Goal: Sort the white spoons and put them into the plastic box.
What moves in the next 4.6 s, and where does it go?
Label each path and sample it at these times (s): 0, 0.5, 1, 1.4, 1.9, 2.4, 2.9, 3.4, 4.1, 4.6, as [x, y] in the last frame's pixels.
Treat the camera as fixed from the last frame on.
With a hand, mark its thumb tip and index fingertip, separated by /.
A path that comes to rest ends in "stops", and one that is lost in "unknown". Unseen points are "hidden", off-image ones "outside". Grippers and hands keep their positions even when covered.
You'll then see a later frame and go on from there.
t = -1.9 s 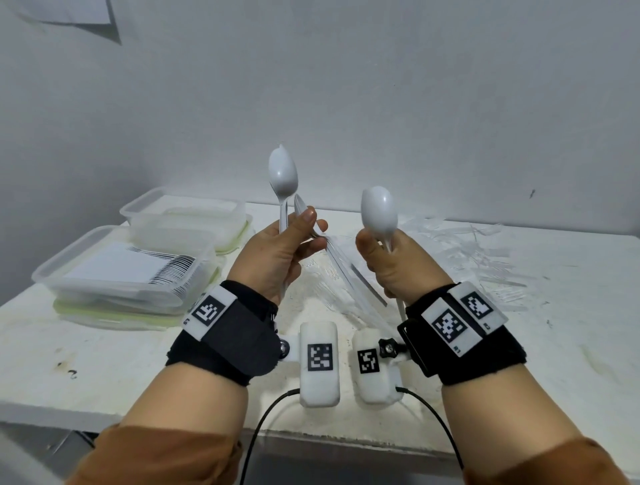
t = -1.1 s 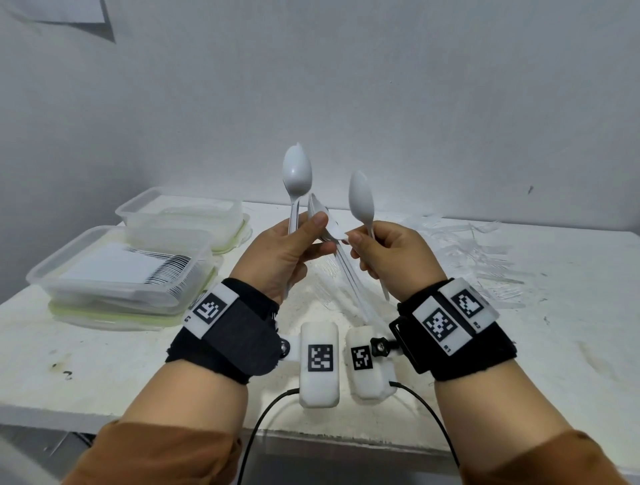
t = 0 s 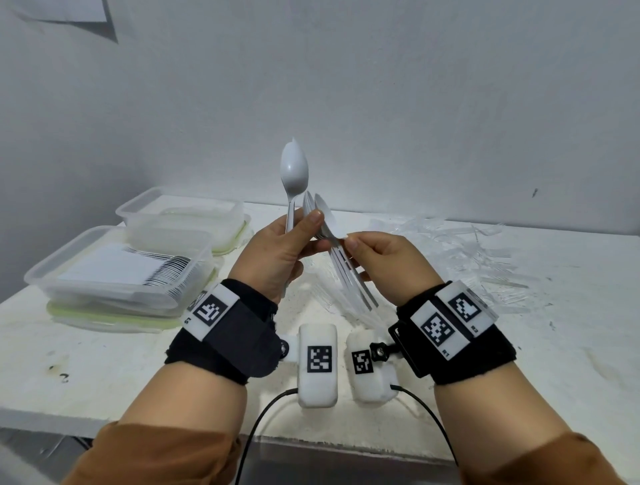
stack of white plastic spoons: [336, 245] [337, 233] [361, 221] [335, 209] [300, 209] [279, 203] [306, 180] [304, 156] [312, 150] [264, 124]
white plastic spoon: [292, 197] [300, 196] [281, 193] [286, 180] [263, 182] [241, 181] [266, 174] [292, 163] hidden hidden
left hand: [321, 207]/[323, 217] [313, 200]/[330, 217] [304, 213]/[311, 222] [308, 200]/[311, 203] [284, 208]/[289, 207] [234, 184]/[267, 202] [266, 185]/[278, 172] [298, 170]/[291, 160] [302, 146]/[301, 148] [236, 128]/[241, 120]
right hand: [344, 234]/[332, 250] [345, 234]/[334, 244] [361, 224]/[342, 224] [332, 206]/[317, 206] [297, 209]/[284, 212] [280, 206]/[269, 216] [305, 185]/[288, 179] [306, 164]/[292, 171] [301, 154]/[306, 165] [254, 122]/[258, 136]

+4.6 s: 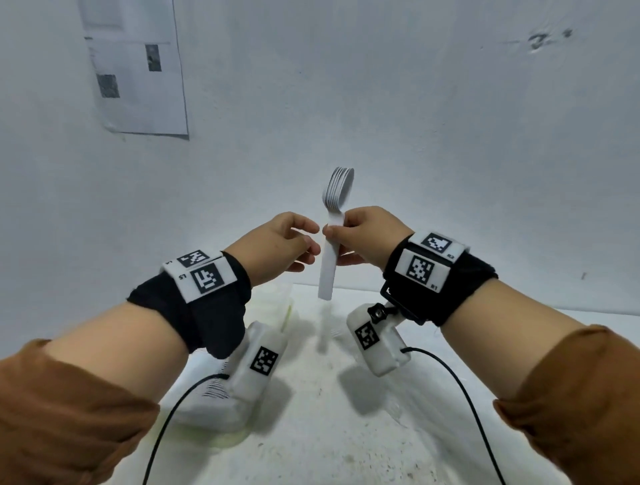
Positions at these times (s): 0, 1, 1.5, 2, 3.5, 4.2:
stack of white plastic spoons: [334, 228] [194, 217] [175, 262] [207, 307] [216, 361] [216, 357]
left hand: [311, 234]/[319, 229] [185, 242]/[184, 237] [160, 264]/[174, 255] [154, 344]/[175, 294] [129, 384]/[153, 314] [128, 384]/[156, 308]
right hand: [326, 227]/[327, 237] [207, 208]/[203, 213] [181, 262]/[184, 254] [203, 309]/[207, 298] [202, 357]/[207, 350] [189, 358]/[203, 343]

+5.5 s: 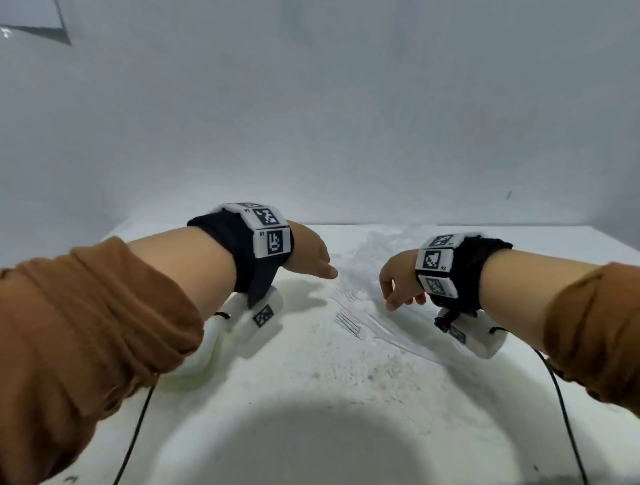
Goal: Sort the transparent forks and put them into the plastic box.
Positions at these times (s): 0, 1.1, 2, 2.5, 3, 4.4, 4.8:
bunch of transparent forks: hidden [334, 308] [297, 273] [276, 225] [333, 238] [375, 266] [374, 261]
bunch of transparent forks: hidden hidden hidden [348, 295] [394, 232] [436, 276] [445, 275]
left hand: [339, 268]/[324, 259] [335, 315]/[333, 306] [290, 245]/[292, 228] [287, 235]/[287, 239] [334, 251]/[333, 250] [372, 279]/[372, 270] [374, 272]/[369, 274]
right hand: [385, 308]/[391, 301] [386, 294]/[392, 296] [373, 289]/[380, 297] [351, 315]/[367, 309] [398, 249]/[396, 263] [433, 299]/[451, 300] [442, 291]/[453, 291]

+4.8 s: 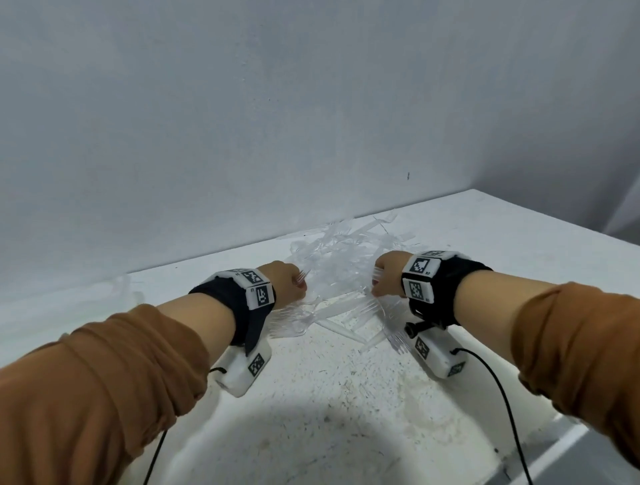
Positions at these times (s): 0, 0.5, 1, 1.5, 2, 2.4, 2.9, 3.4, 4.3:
bunch of transparent forks: [300, 278] [318, 292] [295, 270] [296, 282] [288, 270] [299, 264] [394, 281] [430, 305] [342, 250]
bunch of transparent forks: [372, 273] [372, 277] [372, 260] [363, 264] [364, 290] [362, 273] [409, 232] [451, 232] [407, 276]
left hand: [302, 290]/[299, 294] [327, 308]/[315, 301] [306, 277]/[298, 270] [312, 290]/[320, 284] [303, 269]/[293, 275] [303, 259]/[316, 271] [416, 308]/[400, 306] [422, 322]/[427, 311] [356, 251]/[358, 256]
right hand: [373, 291]/[383, 287] [386, 303]/[378, 293] [378, 275]/[385, 282] [371, 268]/[381, 271] [382, 298]/[361, 301] [368, 282]/[359, 279] [420, 247]/[422, 257] [451, 250]/[461, 256] [415, 297]/[414, 291]

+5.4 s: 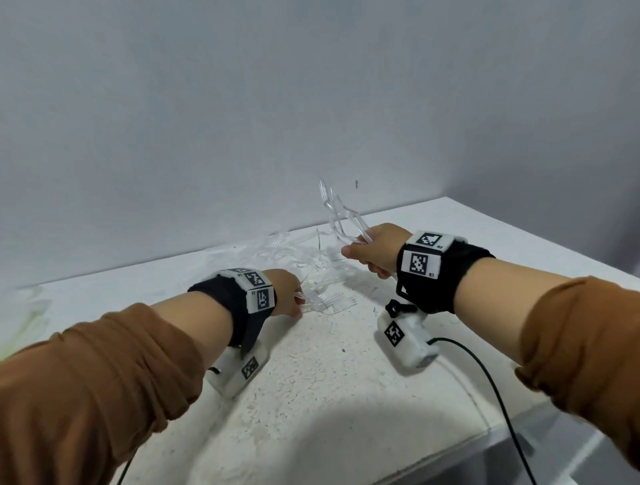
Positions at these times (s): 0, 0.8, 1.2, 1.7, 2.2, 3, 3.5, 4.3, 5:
bunch of transparent forks: [303, 293] [207, 221] [219, 229] [241, 252] [230, 241] [121, 247] [52, 265] [28, 282] [35, 281]
bunch of transparent forks: [352, 228] [279, 231] [276, 239] [297, 212] [285, 194] [197, 210] [158, 247] [132, 298] [133, 261]
left hand: [299, 310]/[293, 306] [221, 223]/[228, 232] [227, 236]/[215, 246] [243, 268]/[237, 268] [236, 251]/[230, 253] [149, 238]/[148, 250] [81, 257]/[72, 250] [56, 271]/[59, 278] [51, 284]/[57, 279]
right hand: [342, 249]/[364, 255] [292, 252]/[301, 252] [282, 262]/[292, 263] [294, 230]/[292, 232] [287, 214]/[284, 218] [203, 236]/[215, 236] [180, 267]/[194, 254] [153, 311]/[154, 295] [141, 287]/[170, 276]

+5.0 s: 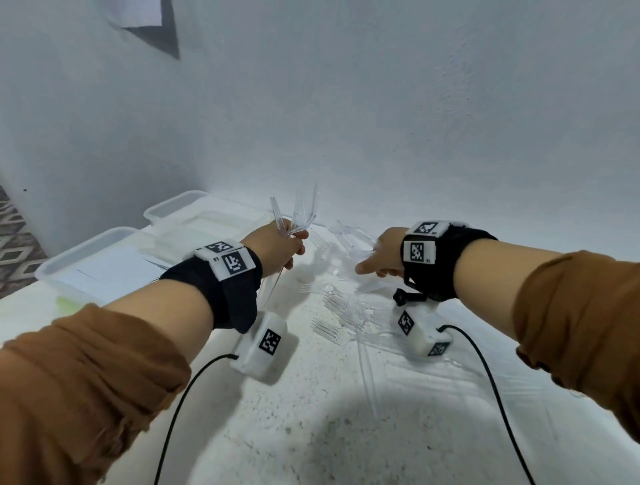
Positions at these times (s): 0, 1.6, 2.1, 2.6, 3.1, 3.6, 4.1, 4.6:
bunch of transparent forks: [292, 230] [356, 294] [356, 296] [355, 298] [343, 245] [285, 267] [227, 279] [224, 275]
bunch of transparent forks: [360, 245] [448, 258] [474, 278] [490, 269] [478, 233] [360, 273] [300, 294] [335, 293]
left hand: [299, 237]/[306, 237] [342, 307]/[354, 314] unknown
right hand: [354, 272]/[384, 276] [435, 275]/[445, 293] [458, 302]/[475, 323] [472, 290]/[487, 304] [455, 248]/[457, 257] [321, 289]/[332, 296] [264, 312]/[273, 312] [298, 312]/[302, 304]

